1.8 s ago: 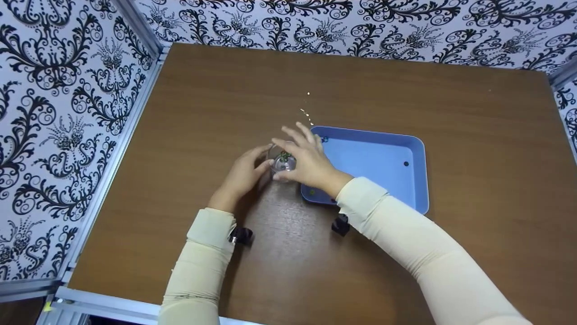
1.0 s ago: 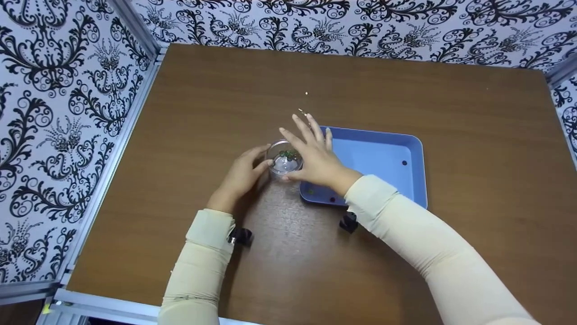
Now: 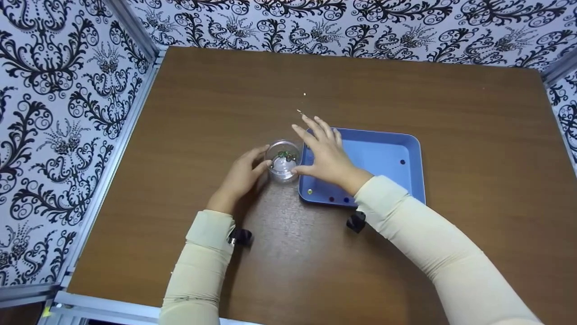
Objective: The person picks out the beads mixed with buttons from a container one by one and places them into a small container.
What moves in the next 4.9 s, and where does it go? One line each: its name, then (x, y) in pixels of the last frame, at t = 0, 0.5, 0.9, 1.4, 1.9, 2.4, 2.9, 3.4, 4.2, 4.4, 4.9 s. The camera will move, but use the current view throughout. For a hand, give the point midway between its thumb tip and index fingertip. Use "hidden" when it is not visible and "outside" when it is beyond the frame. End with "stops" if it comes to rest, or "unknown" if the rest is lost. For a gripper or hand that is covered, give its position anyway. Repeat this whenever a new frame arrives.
right hand: (294, 150) (299, 145) (303, 139) (310, 132) (316, 128) (320, 127) (322, 128) (321, 132) (316, 138) (315, 140) (315, 143)

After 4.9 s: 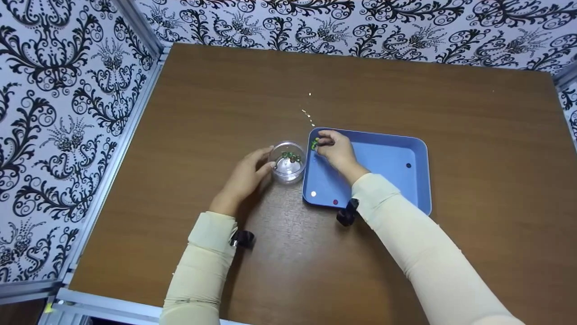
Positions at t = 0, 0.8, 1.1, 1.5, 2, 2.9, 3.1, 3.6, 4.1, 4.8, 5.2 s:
green bead: (314, 147) (314, 147) (314, 147) (313, 146) (314, 146) (320, 144) (323, 143) (325, 142) (324, 142) stops

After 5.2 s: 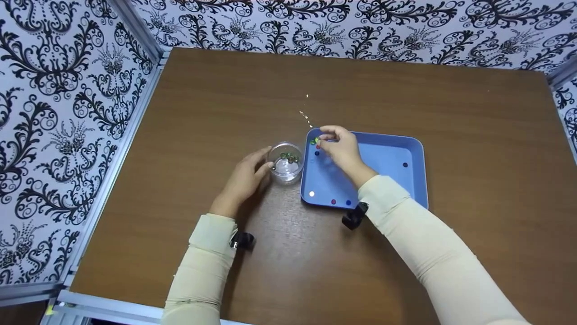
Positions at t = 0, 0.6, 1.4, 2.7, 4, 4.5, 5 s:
green bead: (318, 139) (315, 139) (308, 141) (291, 154) hidden (277, 168) (277, 168)
right hand: (321, 139) (318, 140) (311, 143) (294, 154) (276, 158) (285, 156) (293, 153)

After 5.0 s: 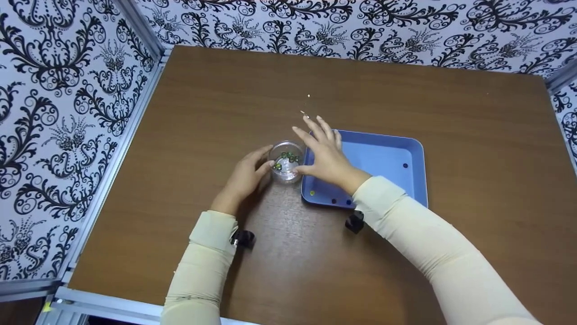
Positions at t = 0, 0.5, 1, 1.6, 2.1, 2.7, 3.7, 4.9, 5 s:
right hand: (295, 152) (300, 150) (305, 145) (309, 140) (313, 135) (317, 130) (322, 134) (320, 140) (320, 140)

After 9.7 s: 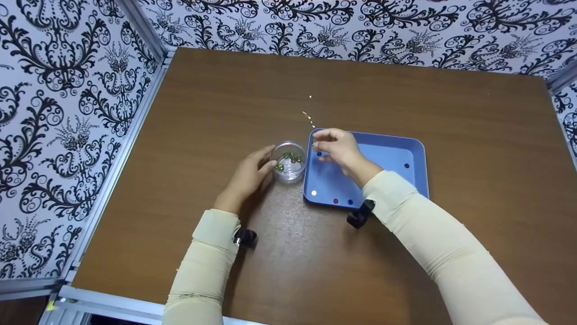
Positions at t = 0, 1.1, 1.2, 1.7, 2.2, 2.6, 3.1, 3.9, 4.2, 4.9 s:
green bead: (315, 142) (303, 144) (302, 144) (296, 148) hidden hidden hidden hidden hidden hidden
left hand: (277, 156) (277, 155) (277, 156) (277, 155) (276, 156) (277, 155) (276, 155) (272, 152) (282, 159) (290, 159)
right hand: (316, 143) (303, 147) (302, 147) (295, 150) (285, 156) (286, 158) (295, 158) (315, 153) (335, 154) (365, 154)

